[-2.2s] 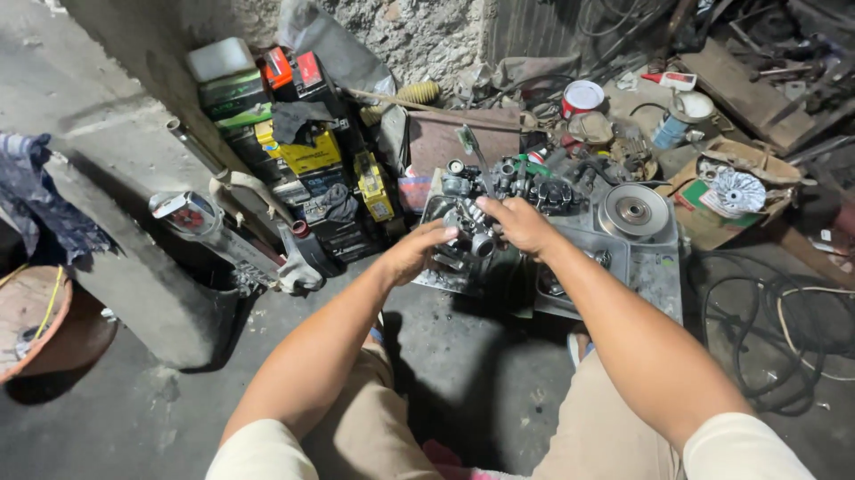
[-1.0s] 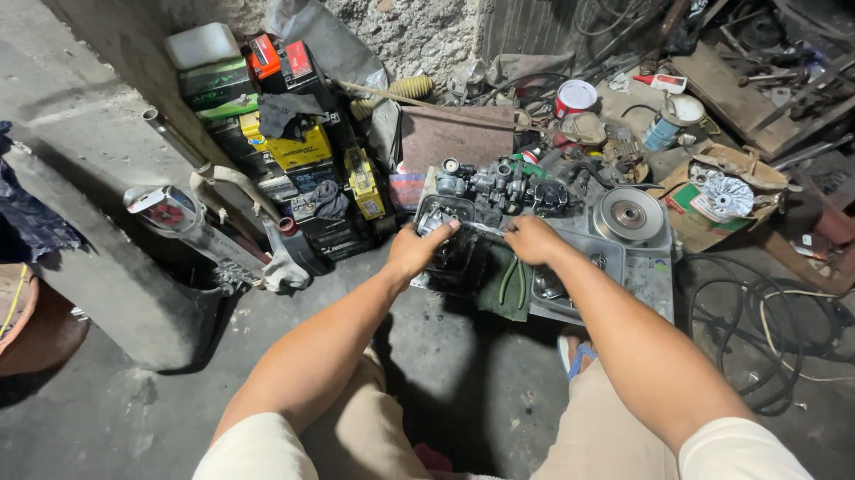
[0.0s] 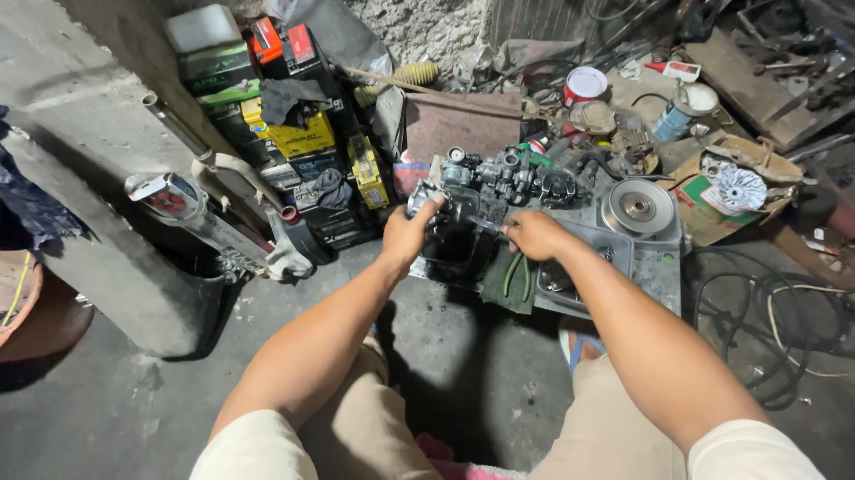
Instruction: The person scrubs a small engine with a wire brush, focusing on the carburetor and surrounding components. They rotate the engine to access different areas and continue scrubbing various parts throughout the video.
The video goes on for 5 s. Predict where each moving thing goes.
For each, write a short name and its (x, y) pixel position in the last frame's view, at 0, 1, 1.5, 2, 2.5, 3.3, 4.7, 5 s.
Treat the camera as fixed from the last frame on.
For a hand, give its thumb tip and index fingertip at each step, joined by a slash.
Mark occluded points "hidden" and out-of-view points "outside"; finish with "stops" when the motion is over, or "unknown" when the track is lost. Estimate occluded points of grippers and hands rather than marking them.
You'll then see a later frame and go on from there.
silver metal carburetor: (426, 208) (400, 193) (410, 201) (416, 205) (418, 208) stops
small green-handled brush: (486, 225) (484, 202) (486, 186) (482, 196) (488, 189) (483, 192) (485, 186) (479, 196)
left hand: (445, 197)/(422, 212) (426, 202)/(393, 184) (416, 198)/(411, 204) (418, 203)/(412, 217) (406, 204)/(415, 216) (418, 206)/(419, 210) (421, 211)/(424, 210) (430, 210)/(423, 205)
right hand: (506, 233)/(508, 240) (516, 211)/(523, 222) (515, 198)/(522, 204) (511, 203)/(517, 205) (517, 197)/(527, 199) (511, 201)/(519, 205) (513, 194)/(526, 197) (509, 201)/(520, 205)

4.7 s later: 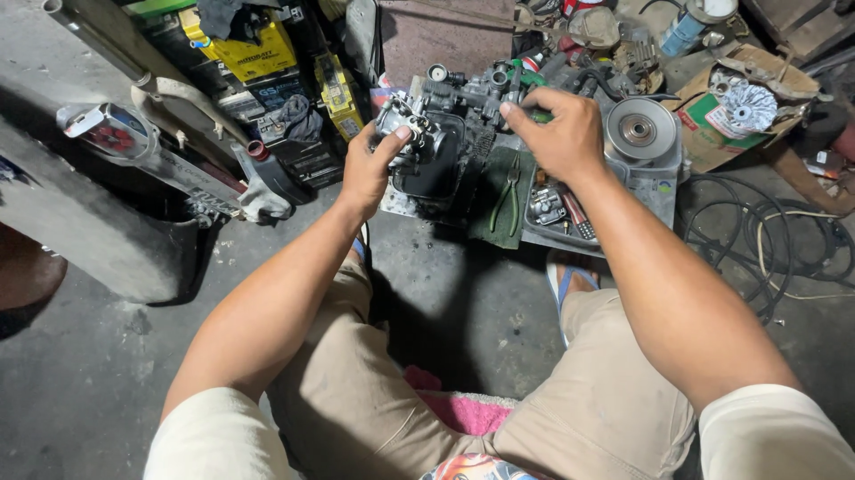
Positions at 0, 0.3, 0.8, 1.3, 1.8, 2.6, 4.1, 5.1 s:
left hand: (401, 133)/(405, 132) (411, 132)/(405, 126) (422, 142)/(392, 112) (430, 150)/(392, 110) (432, 150)/(389, 110) (435, 152)/(389, 110) (391, 126)/(402, 121) (387, 126)/(402, 130)

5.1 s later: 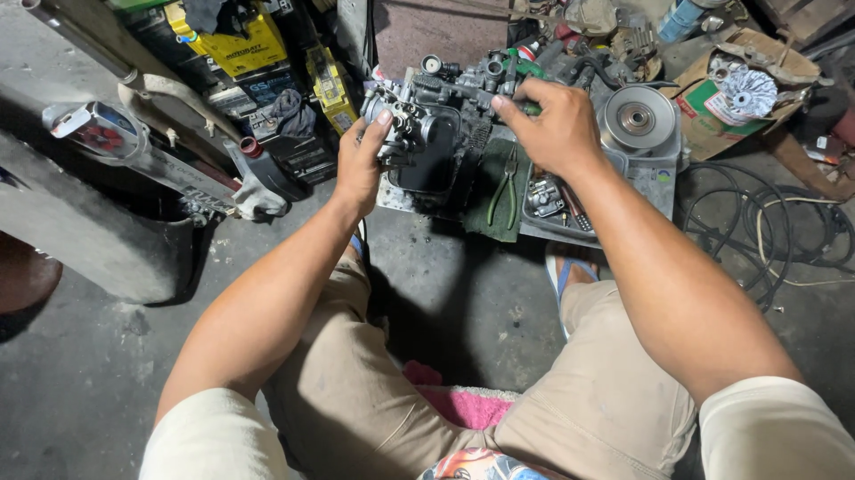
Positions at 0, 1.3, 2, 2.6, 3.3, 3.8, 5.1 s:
left hand: (381, 119)/(397, 122) (377, 116)/(396, 122) (381, 117)/(395, 124) (391, 120)/(402, 121) (389, 117)/(401, 124) (390, 118)/(401, 119) (398, 121)/(401, 112)

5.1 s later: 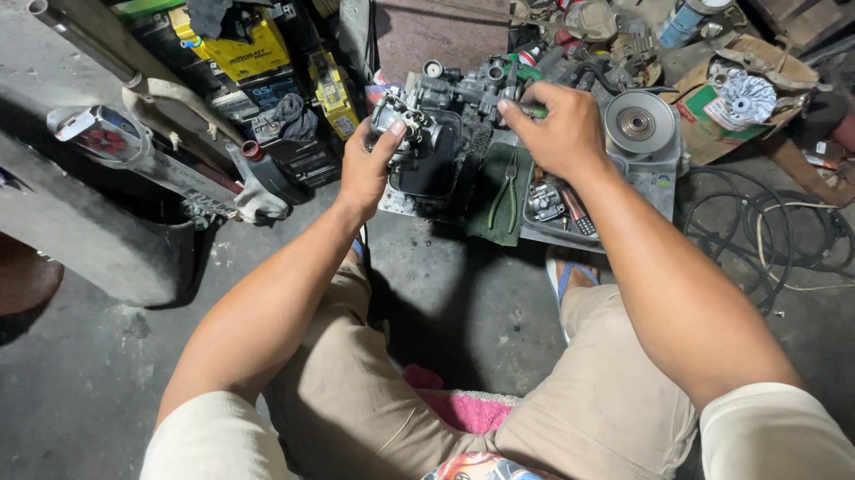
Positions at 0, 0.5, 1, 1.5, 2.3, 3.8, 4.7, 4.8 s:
left hand: (397, 129)/(399, 119) (403, 122)/(398, 118) (407, 121)/(400, 116) (400, 125)/(404, 116) (405, 126)/(404, 116) (417, 138)/(393, 111) (432, 146)/(388, 108) (433, 148)/(389, 108)

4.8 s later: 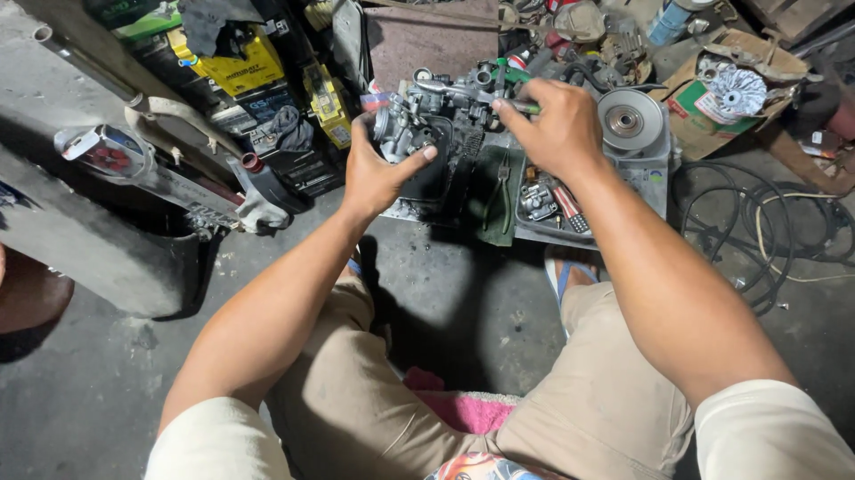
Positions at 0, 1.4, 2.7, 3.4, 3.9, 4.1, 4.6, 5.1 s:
silver metal carburetor: (401, 132) (403, 135) (399, 138) (377, 114) (386, 114) (393, 137) (388, 131) (376, 129)
small green-handled brush: (474, 96) (479, 114) (455, 127) (453, 162) (450, 140) (461, 136) (452, 97) (439, 91)
left hand: (427, 153)/(383, 115) (424, 173)/(376, 107) (419, 173)/(375, 108) (416, 142)/(350, 97) (413, 115)/(364, 111) (393, 131)/(373, 139) (352, 117)/(370, 132) (329, 112)/(363, 123)
right hand: (501, 105)/(524, 104) (504, 117)/(525, 116) (480, 135)/(492, 129) (484, 174)/(480, 164) (477, 160)/(478, 154) (490, 163)/(490, 155) (478, 116)/(488, 137) (464, 108)/(478, 119)

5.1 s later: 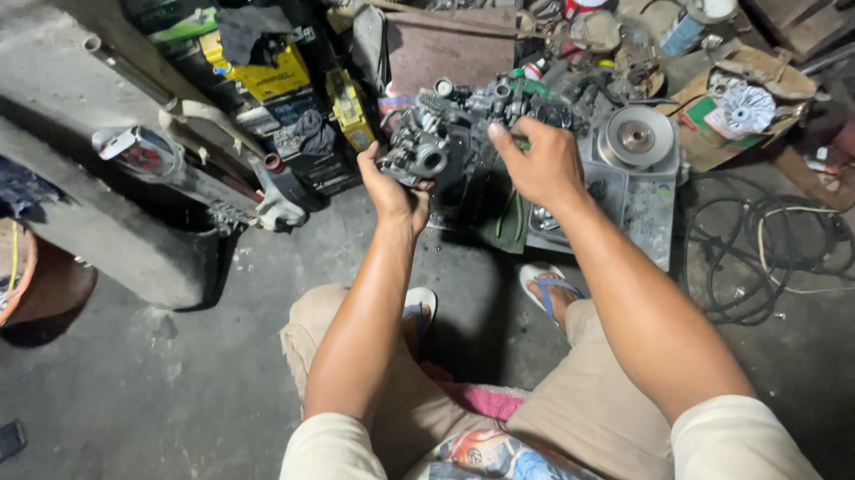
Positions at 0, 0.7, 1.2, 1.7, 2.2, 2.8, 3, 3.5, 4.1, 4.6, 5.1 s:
small green-handled brush: (477, 117) (475, 132) (483, 134) (483, 134) (491, 132) (483, 132) (486, 131) (484, 137) (478, 142) (483, 142) (489, 140)
left hand: (369, 134)/(399, 143) (405, 126)/(410, 137) (409, 128)/(413, 147) (412, 127)/(415, 147) (417, 124)/(414, 143) (422, 122)/(415, 143) (413, 131)/(414, 138) (417, 121)/(412, 142) (407, 117)/(400, 140) (413, 120)/(401, 141) (418, 116)/(411, 137)
right hand: (501, 135)/(514, 145) (501, 139)/(521, 152) (522, 133)/(532, 148) (518, 140)/(539, 150) (525, 142)/(535, 154) (516, 140)/(528, 147) (516, 137)/(538, 130) (516, 147)/(527, 167) (518, 145)/(530, 156) (520, 153)/(535, 153) (527, 144)/(536, 150)

